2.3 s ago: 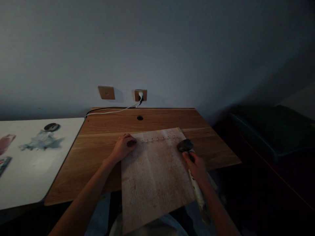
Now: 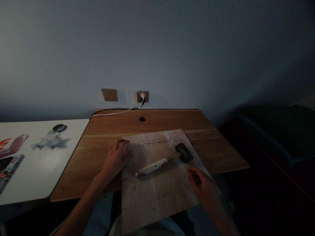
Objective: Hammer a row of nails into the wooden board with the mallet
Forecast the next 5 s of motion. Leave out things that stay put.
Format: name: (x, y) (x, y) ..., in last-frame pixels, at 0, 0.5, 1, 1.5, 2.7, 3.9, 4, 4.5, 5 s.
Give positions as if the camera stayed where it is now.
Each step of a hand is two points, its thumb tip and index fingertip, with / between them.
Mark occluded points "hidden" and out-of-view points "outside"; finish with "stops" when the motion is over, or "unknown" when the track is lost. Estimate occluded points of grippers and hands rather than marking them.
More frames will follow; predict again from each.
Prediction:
square wooden board: (159, 173) (165, 172) (206, 152) (204, 152) (157, 171) stops
bunch of small metal nails: (157, 141) (157, 141) (157, 141) (157, 141) (157, 141) (157, 141) (157, 141) (157, 141) (149, 138)
left hand: (128, 152)/(129, 144) (131, 178)/(130, 162) (168, 160)/(169, 149) (183, 172)/(187, 163) (132, 141)/(137, 141) (140, 140)/(139, 142) (141, 140)/(139, 142) (140, 141)/(142, 143) (142, 140)/(146, 140)
right hand: (188, 172)/(187, 172) (204, 183)/(204, 170) (244, 170)/(250, 166) (248, 171)/(254, 168) (173, 136)/(175, 137) (162, 138)/(159, 138) (161, 139)/(158, 139) (158, 136)/(154, 137) unknown

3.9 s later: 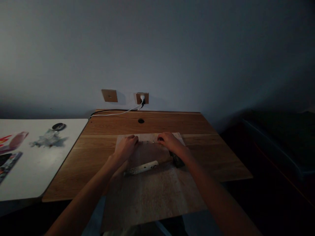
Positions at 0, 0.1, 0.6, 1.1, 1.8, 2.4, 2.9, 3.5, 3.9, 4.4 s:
square wooden board: (153, 176) (153, 176) (153, 176) (153, 176) (153, 176) (153, 176) (153, 176) (152, 175) (142, 170) (110, 163)
bunch of small metal nails: (150, 142) (150, 142) (150, 142) (147, 142) (146, 141) (147, 144) (151, 153) (150, 157) stops
left hand: (138, 142)/(137, 145) (138, 142)/(136, 144) (137, 144)/(139, 145) (139, 143)/(144, 142) (139, 143)/(145, 144) (144, 140)/(143, 142) (154, 157)/(160, 154) (117, 176)/(119, 167) (97, 193)/(100, 179) (45, 200)/(60, 183)

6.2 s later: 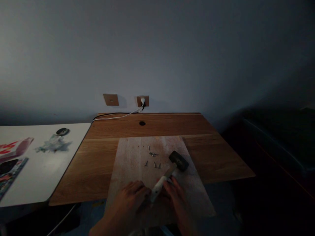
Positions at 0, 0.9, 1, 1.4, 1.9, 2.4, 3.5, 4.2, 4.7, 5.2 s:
black-headed mallet with white handle: hidden (186, 176) (183, 177) (180, 178) (180, 178) (186, 177) (194, 175) (194, 174) (192, 170) (187, 163)
left hand: (146, 202)/(151, 197) (141, 150)/(145, 148) (139, 153)/(144, 151) (147, 156)/(154, 151) (150, 161)/(158, 157) (160, 146)/(165, 146) (170, 145)/(175, 145) stops

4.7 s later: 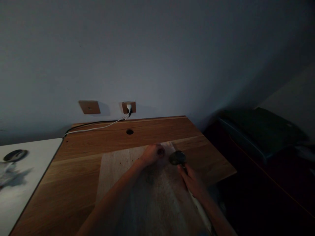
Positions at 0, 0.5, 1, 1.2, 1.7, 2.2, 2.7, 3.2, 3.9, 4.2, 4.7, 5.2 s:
black-headed mallet with white handle: (187, 180) (181, 173) (181, 174) (182, 174) (180, 176) (182, 175) (180, 176) (183, 181) stops
left hand: (161, 155)/(164, 153) (162, 155)/(164, 153) (161, 155)/(164, 153) (162, 155)/(164, 153) (163, 155)/(164, 152) (162, 155)/(164, 153) (161, 155)/(164, 154) (162, 155)/(164, 151) (148, 160)/(150, 160) (151, 156)/(155, 153) (153, 160)/(155, 160) (151, 158)/(155, 159)
right hand: (179, 166)/(179, 172) (171, 156)/(173, 161) (171, 157)/(173, 161) (171, 157)/(172, 161) (170, 159)/(171, 163) (172, 158)/(173, 161) (171, 160)/(172, 163) (176, 163)/(176, 168) stops

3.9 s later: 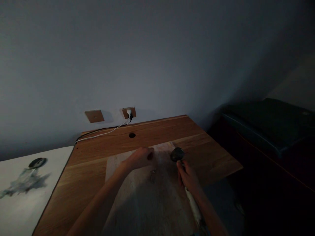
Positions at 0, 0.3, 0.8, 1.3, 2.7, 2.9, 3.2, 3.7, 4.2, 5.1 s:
black-headed mallet with white handle: (185, 179) (185, 178) (185, 180) (185, 179) (184, 177) (179, 174) (173, 174) (172, 175) stops
left hand: (149, 161)/(151, 160) (152, 157)/(156, 154) (155, 160)/(156, 160) (152, 158)/(156, 159) (156, 155)/(159, 155) stops
right hand: (176, 162)/(176, 166) (177, 161)/(177, 167) (177, 161)/(176, 166) (177, 161)/(176, 166) (175, 161)/(176, 168) (170, 160)/(172, 166) (164, 158)/(165, 162) (163, 160)/(164, 163) stops

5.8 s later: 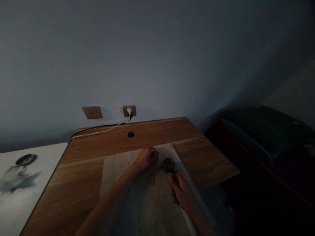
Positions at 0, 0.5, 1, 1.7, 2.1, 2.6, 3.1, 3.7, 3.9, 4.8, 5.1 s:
black-headed mallet with white handle: (176, 187) (177, 188) (177, 188) (178, 188) (179, 188) (179, 189) (178, 189) (168, 180) stops
left hand: (154, 158)/(158, 154) (152, 176)/(153, 172) (149, 175)/(150, 173) (148, 156)/(153, 155) (149, 158)/(154, 156) (149, 158)/(153, 156) stops
right hand: (168, 174)/(167, 178) (169, 173)/(167, 177) (169, 174)/(167, 177) (170, 174)/(169, 179) (170, 173)/(169, 180) (170, 174)/(170, 180) (169, 174)/(170, 180) (158, 164)/(159, 169) (159, 165)/(158, 169) stops

